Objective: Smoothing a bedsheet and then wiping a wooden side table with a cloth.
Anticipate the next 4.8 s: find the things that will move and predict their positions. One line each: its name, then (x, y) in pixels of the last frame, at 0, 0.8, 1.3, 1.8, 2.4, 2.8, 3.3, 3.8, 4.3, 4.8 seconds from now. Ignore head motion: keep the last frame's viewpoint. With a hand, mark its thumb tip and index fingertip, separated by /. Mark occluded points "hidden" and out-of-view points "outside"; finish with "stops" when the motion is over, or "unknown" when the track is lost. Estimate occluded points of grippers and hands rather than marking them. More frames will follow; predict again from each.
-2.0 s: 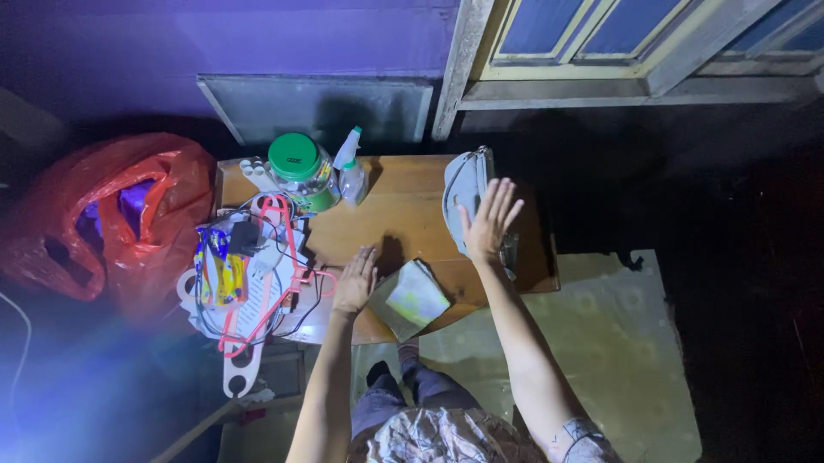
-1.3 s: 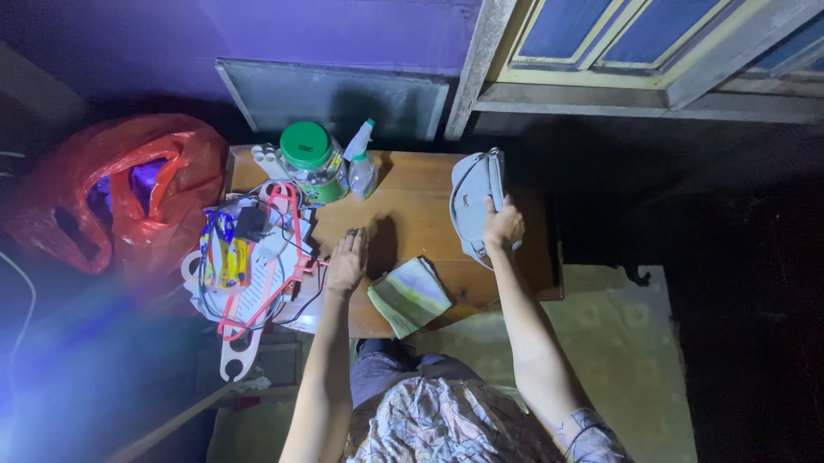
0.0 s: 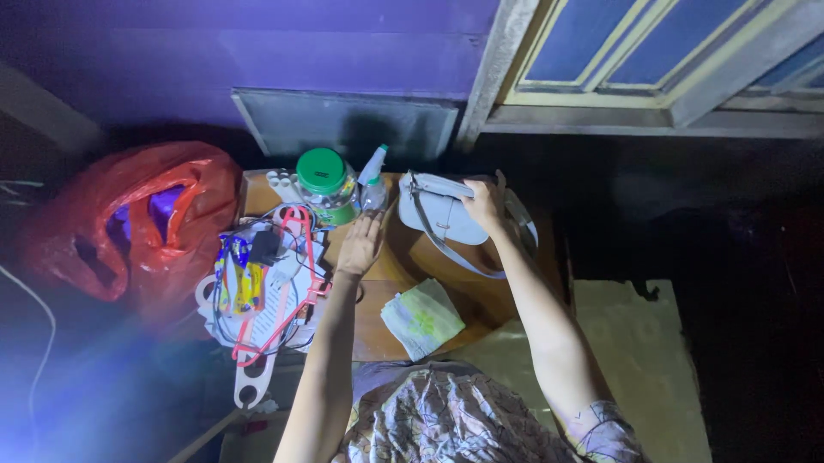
left hand: (381, 231)/(379, 211) (389, 233)/(386, 213) (384, 254)/(380, 236) (375, 271)/(368, 259) (339, 287)/(334, 272) (322, 294)/(318, 276) (360, 282)/(357, 269) (377, 284)/(380, 269) (378, 282)/(374, 275) (384, 258)/(378, 253)
right hand: (459, 193)/(462, 182) (456, 199)/(467, 173) (476, 228)/(498, 209) (464, 271)/(472, 271) (405, 272)/(413, 259) (373, 285)/(381, 274) (434, 275)/(440, 264) (458, 285)/(466, 281) (470, 281)/(471, 274) (475, 256)/(480, 249)

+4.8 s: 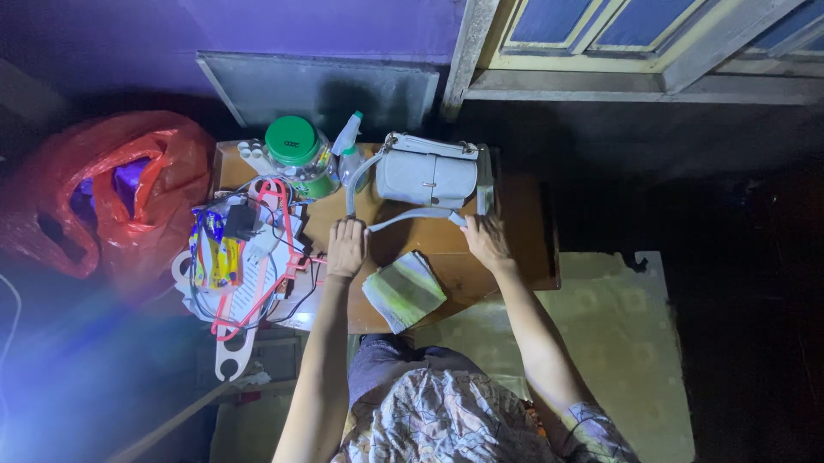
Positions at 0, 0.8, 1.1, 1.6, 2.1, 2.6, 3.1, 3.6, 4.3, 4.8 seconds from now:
folded white and green cloth: (404, 292) (404, 292) (404, 292) (404, 292) (404, 292) (404, 292) (404, 292) (404, 292) (418, 277) (424, 278)
left hand: (368, 230)/(362, 224) (378, 172)/(370, 167) (382, 168)/(375, 167) (387, 178)/(382, 168) (385, 172)/(388, 155) (388, 188)/(390, 154) (388, 202)/(385, 169) (389, 233)/(375, 203) (371, 272)/(361, 248) (360, 290)/(352, 265)
right hand: (461, 227)/(467, 220) (458, 163)/(467, 150) (452, 153)/(459, 146) (459, 158)/(466, 147) (469, 155)/(473, 144) (462, 171)/(471, 147) (462, 184)/(481, 154) (430, 229)/(444, 198) (419, 298)/(409, 268) (426, 294)/(407, 272)

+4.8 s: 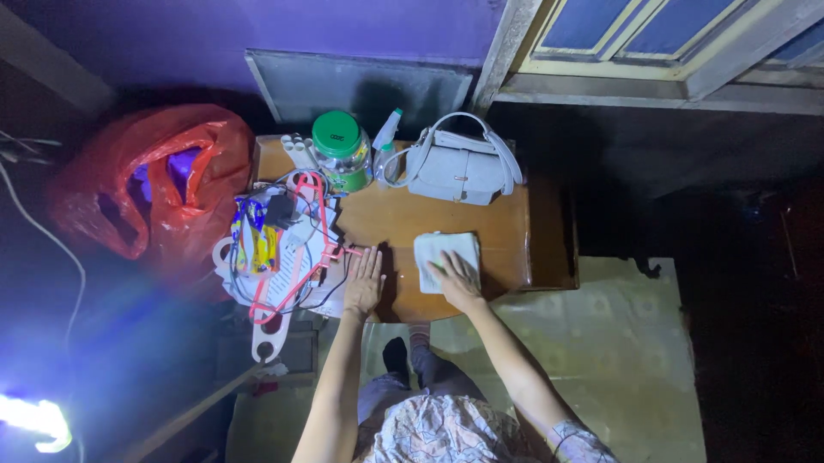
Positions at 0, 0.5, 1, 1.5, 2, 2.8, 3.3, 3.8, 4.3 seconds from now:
folded white and green cloth: (447, 262) (474, 256) (436, 260) (460, 258) (441, 261) (471, 253) (466, 257) (446, 267) (456, 264)
left hand: (384, 272)/(378, 248) (371, 279)/(362, 251) (367, 282)/(358, 255) (366, 284)/(358, 257) (368, 285)/(359, 257) (370, 284)/(357, 256) (387, 283)/(378, 255) (395, 283)/(386, 255) (407, 273)/(396, 247)
right hand: (448, 279)/(430, 256) (469, 274)/(460, 249) (423, 281)/(423, 255) (446, 279)/(447, 253) (433, 280)/(445, 251) (457, 273)/(462, 249) (453, 273)/(459, 250) (444, 291)/(434, 269) (443, 283)/(446, 250)

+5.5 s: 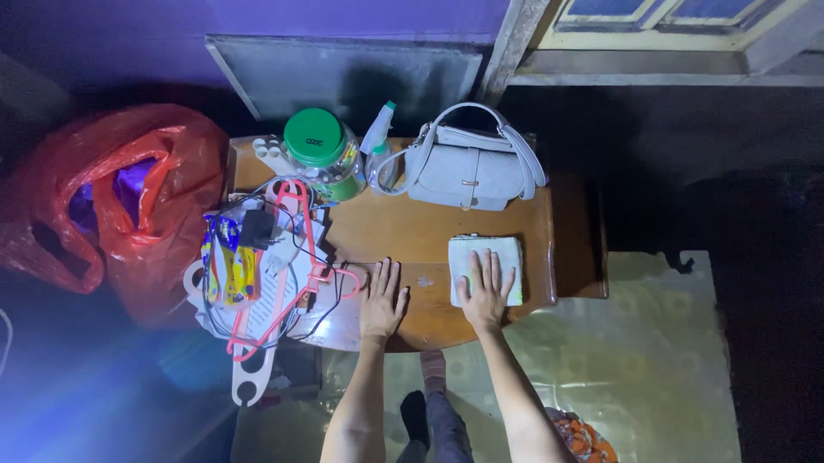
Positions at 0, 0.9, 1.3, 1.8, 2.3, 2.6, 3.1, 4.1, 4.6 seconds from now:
folded white and green cloth: (485, 270) (492, 270) (475, 271) (503, 273) (466, 263) (436, 275) (453, 267) (467, 280) (466, 282)
right hand: (462, 278)/(474, 253) (470, 273)/(482, 250) (457, 282)/(460, 256) (481, 272)/(498, 251) (450, 265)/(467, 243) (422, 295)/(417, 267) (432, 281)/(433, 255) (448, 286)/(452, 254) (442, 291)/(442, 258)

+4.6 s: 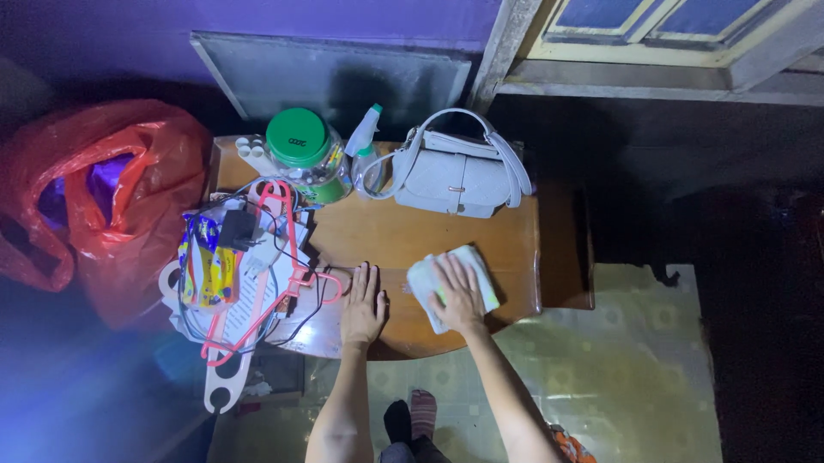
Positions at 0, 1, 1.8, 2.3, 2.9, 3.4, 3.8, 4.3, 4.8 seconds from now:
folded white and green cloth: (452, 288) (443, 285) (486, 277) (431, 257) (397, 239) (400, 246) (460, 253) (481, 266) (413, 254)
right hand: (428, 297)/(429, 263) (426, 296)/(422, 263) (474, 263)/(495, 248) (416, 258)/(417, 229) (382, 232)/(392, 207) (385, 251)/(380, 224) (442, 256)/(438, 231) (466, 253)/(483, 232) (399, 248)/(409, 223)

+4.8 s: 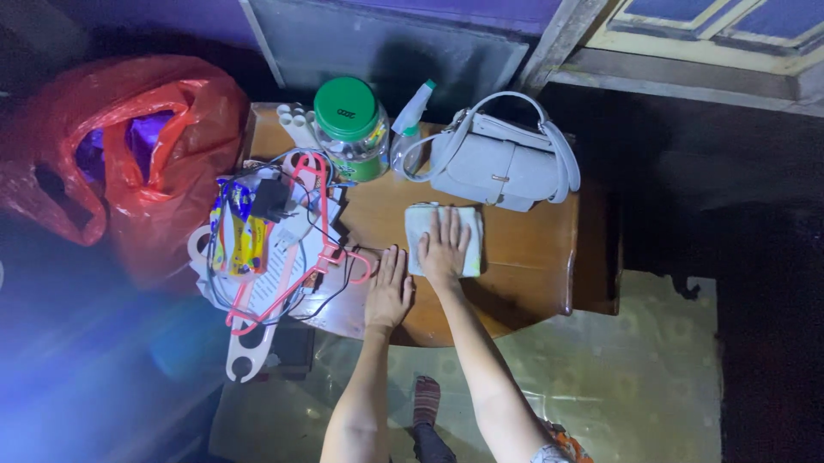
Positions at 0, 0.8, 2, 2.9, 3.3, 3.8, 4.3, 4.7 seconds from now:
folded white and green cloth: (444, 239) (460, 282) (372, 326) (452, 322) (481, 318) (504, 301) (479, 294) (448, 284)
left hand: (408, 278)/(399, 249) (399, 309)/(391, 280) (331, 354)/(317, 328) (376, 345)/(360, 316) (387, 341)/(370, 310) (379, 338)/(369, 310) (335, 329)/(325, 302) (310, 312)/(293, 288)
right hand: (429, 232)/(444, 207) (441, 272)/(461, 249) (354, 337)/(341, 309) (429, 332)/(421, 304) (465, 332)/(474, 293) (477, 305)/(502, 278) (451, 299)/(473, 268) (431, 293)/(434, 260)

